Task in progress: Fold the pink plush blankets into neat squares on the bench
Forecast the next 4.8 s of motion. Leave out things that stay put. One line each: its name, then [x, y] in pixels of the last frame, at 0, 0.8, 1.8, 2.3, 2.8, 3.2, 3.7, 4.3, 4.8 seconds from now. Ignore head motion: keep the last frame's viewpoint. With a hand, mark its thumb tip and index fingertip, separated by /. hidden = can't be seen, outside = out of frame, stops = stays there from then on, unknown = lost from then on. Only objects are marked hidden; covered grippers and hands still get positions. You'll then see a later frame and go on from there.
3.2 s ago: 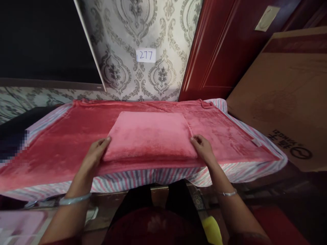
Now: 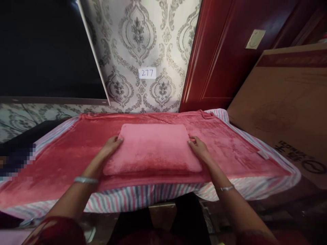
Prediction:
right hand: [188, 141]/[188, 137] [191, 145]/[189, 139] [170, 135]/[169, 128] [153, 143]/[147, 137] [149, 135]/[148, 128] [150, 135]/[149, 129] [126, 156]/[119, 151] [128, 137]/[126, 131] [132, 136]/[130, 127]

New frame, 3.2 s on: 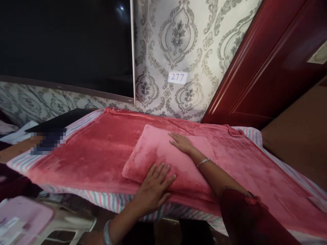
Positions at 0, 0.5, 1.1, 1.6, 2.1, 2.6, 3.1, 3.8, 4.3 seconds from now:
left hand: [167, 193]/[176, 176] [151, 185]/[157, 170] [154, 188]/[158, 172] [152, 184]/[158, 170] [162, 167]/[163, 152] [161, 167]/[160, 152] [170, 186]/[172, 169] [170, 185]/[174, 168] [162, 181]/[166, 166]
right hand: [169, 141]/[169, 134] [145, 160]/[138, 152] [147, 138]/[145, 131] [152, 138]/[151, 128] [192, 174]/[190, 160] [191, 175]/[191, 161] [173, 183]/[170, 165] [215, 180]/[211, 167] [233, 199]/[230, 197]

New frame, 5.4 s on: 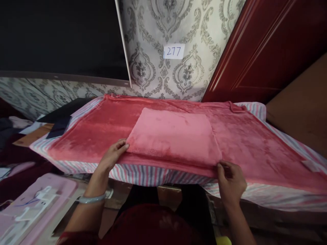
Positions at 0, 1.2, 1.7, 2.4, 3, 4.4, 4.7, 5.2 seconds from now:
left hand: [132, 145]/[131, 146] [156, 141]/[152, 128] [153, 140]/[151, 130] [167, 166]/[170, 152] [163, 164]/[166, 150] [143, 154]/[147, 145] [140, 150]/[145, 143] [140, 150]/[144, 142]
right hand: [220, 163]/[220, 163] [189, 150]/[187, 140] [189, 149]/[185, 140] [168, 125]/[165, 118] [169, 121]/[167, 115] [143, 128]/[139, 122] [137, 131]/[134, 126] [137, 117]/[136, 115]

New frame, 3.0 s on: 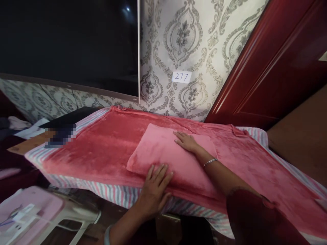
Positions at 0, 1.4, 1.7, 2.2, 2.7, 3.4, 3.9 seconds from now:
left hand: [168, 190]/[172, 173] [147, 175]/[152, 166] [144, 170]/[149, 162] [143, 170]/[148, 161] [148, 169]/[153, 158] [200, 196]/[205, 180] [201, 195]/[207, 180]
right hand: [174, 140]/[172, 133] [148, 145]/[144, 138] [142, 147]/[138, 141] [142, 132]/[141, 130] [168, 153]/[164, 141] [191, 139]/[188, 133] [193, 137]/[194, 130]

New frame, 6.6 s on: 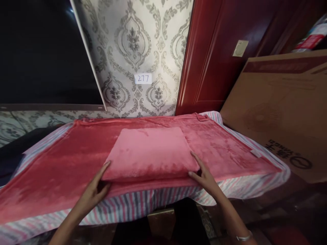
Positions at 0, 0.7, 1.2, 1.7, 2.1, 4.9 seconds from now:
folded pink plush blanket: [152, 152] [152, 153] [153, 144] [160, 165] [152, 159] [145, 159]
left hand: [110, 181]/[108, 162] [106, 174]/[111, 163] [102, 147]/[103, 141] [101, 121]/[103, 122] [105, 133]/[105, 133] unknown
right hand: [188, 170]/[191, 153] [193, 170]/[188, 157] [202, 142]/[200, 136] [204, 106]/[201, 112] [179, 110]/[179, 116] [174, 145]/[174, 141]

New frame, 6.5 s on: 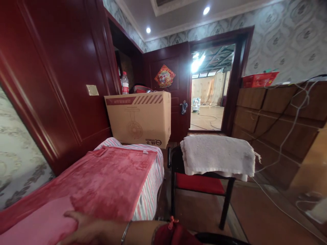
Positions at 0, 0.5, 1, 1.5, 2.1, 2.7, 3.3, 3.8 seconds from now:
folded pink plush blanket: [41, 225] [95, 209] [216, 133] [221, 149] [220, 147] [222, 147] [219, 149] [219, 149]
right hand: outside/[63, 213] [128, 171]/[127, 151] [241, 109]/[236, 97] [242, 133]/[237, 128] [239, 131]/[235, 127] [222, 133]/[218, 124] [220, 137]/[216, 129] [220, 136]/[217, 126]

